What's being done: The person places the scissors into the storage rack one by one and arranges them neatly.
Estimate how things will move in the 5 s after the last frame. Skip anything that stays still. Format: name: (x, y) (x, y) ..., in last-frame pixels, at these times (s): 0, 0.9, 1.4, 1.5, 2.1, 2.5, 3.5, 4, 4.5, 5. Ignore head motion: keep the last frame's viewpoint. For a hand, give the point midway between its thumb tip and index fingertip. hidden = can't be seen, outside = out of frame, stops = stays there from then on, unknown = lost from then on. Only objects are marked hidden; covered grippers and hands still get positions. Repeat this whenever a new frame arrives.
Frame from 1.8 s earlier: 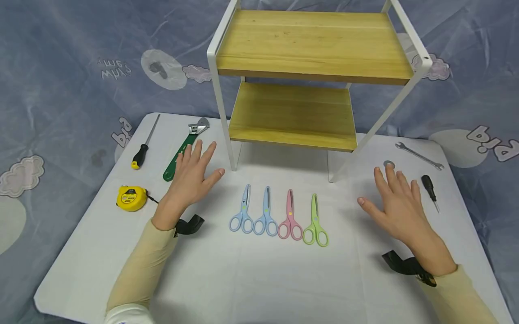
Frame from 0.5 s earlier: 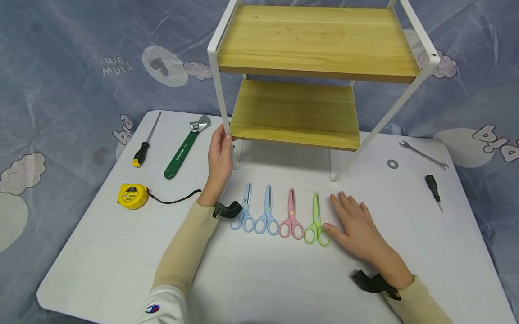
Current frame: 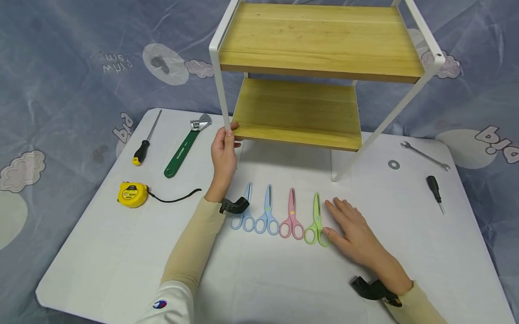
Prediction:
green scissors: (317, 223) (317, 223) (317, 223) (316, 222) (318, 215) (321, 214) (322, 217) stops
right hand: (331, 217) (327, 235) (327, 241) (327, 243) (332, 234) (335, 228) (335, 231) (340, 228) (338, 231) (336, 233)

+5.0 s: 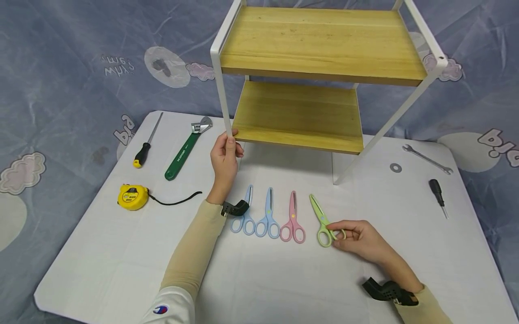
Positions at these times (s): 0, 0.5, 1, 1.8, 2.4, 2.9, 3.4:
green scissors: (323, 222) (324, 223) (324, 222) (332, 206) (338, 181) (340, 124) (302, 70)
right hand: (338, 237) (339, 234) (339, 235) (349, 221) (357, 198) (361, 142) (321, 87)

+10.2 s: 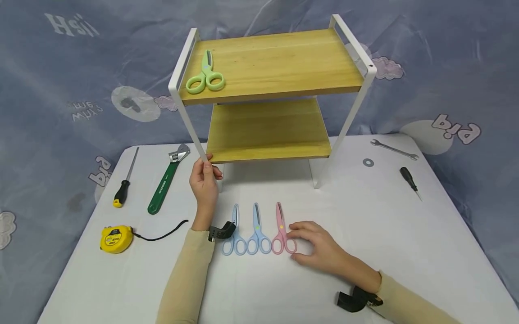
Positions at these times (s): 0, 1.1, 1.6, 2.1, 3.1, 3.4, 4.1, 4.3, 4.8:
pink scissors: (282, 231) (282, 231) (283, 231) (285, 233) (289, 231) (288, 232) (289, 233) (289, 231) (293, 223)
right hand: (296, 248) (298, 253) (299, 253) (303, 252) (298, 244) (295, 250) (295, 249) (297, 245) (303, 235)

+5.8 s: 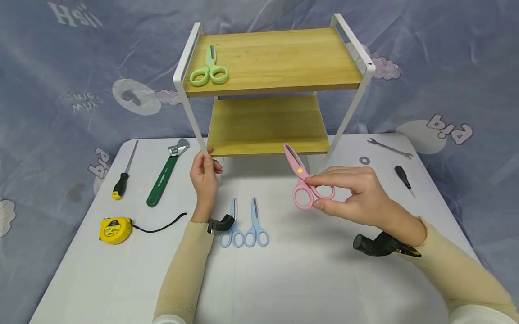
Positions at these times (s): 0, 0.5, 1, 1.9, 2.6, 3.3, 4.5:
pink scissors: (303, 178) (300, 136) (271, 83) (246, 63) stops
right hand: (317, 194) (316, 155) (283, 98) (249, 63) (244, 71) (242, 76) (248, 72)

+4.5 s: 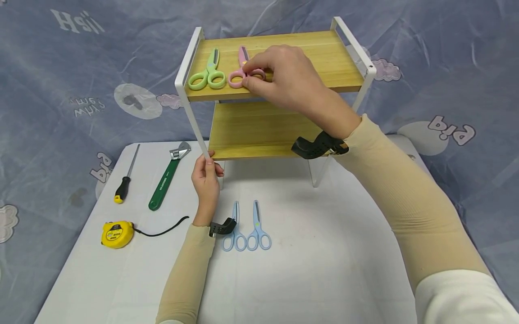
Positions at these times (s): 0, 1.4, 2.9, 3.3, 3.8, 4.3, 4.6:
right hand: (249, 76) (253, 72) (271, 198) (272, 225) (270, 239) (269, 244) (271, 247)

